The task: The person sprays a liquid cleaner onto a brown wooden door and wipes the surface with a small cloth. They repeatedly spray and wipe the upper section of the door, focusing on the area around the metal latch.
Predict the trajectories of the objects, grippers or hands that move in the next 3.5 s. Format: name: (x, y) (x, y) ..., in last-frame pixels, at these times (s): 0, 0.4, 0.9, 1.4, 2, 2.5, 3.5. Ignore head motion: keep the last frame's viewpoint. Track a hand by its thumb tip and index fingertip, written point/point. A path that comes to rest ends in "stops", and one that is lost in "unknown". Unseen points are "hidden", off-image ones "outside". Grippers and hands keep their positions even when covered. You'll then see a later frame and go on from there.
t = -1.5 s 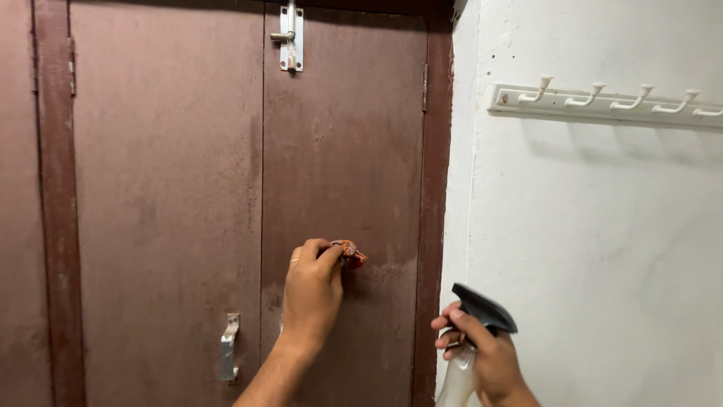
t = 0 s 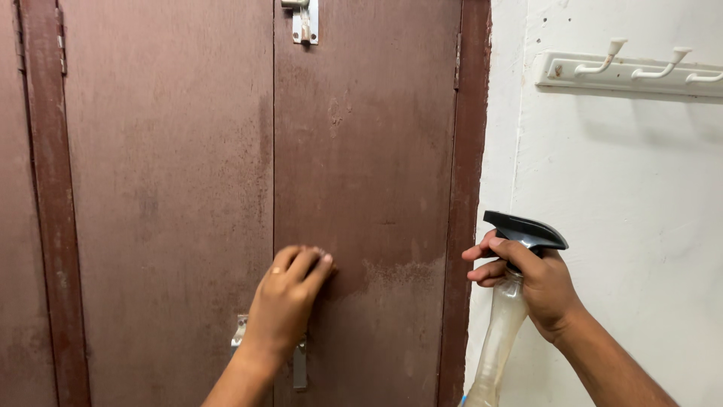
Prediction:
small orange patterned cloth: (330, 269) (315, 245) (307, 298) (305, 298) (317, 255) (315, 301) (310, 279)
left hand: (318, 272)/(328, 254) (293, 253)/(309, 236) (288, 300)/(304, 285) (286, 317)/(303, 291) (285, 270)/(309, 249) (290, 308)/(313, 289) (292, 288)/(303, 274)

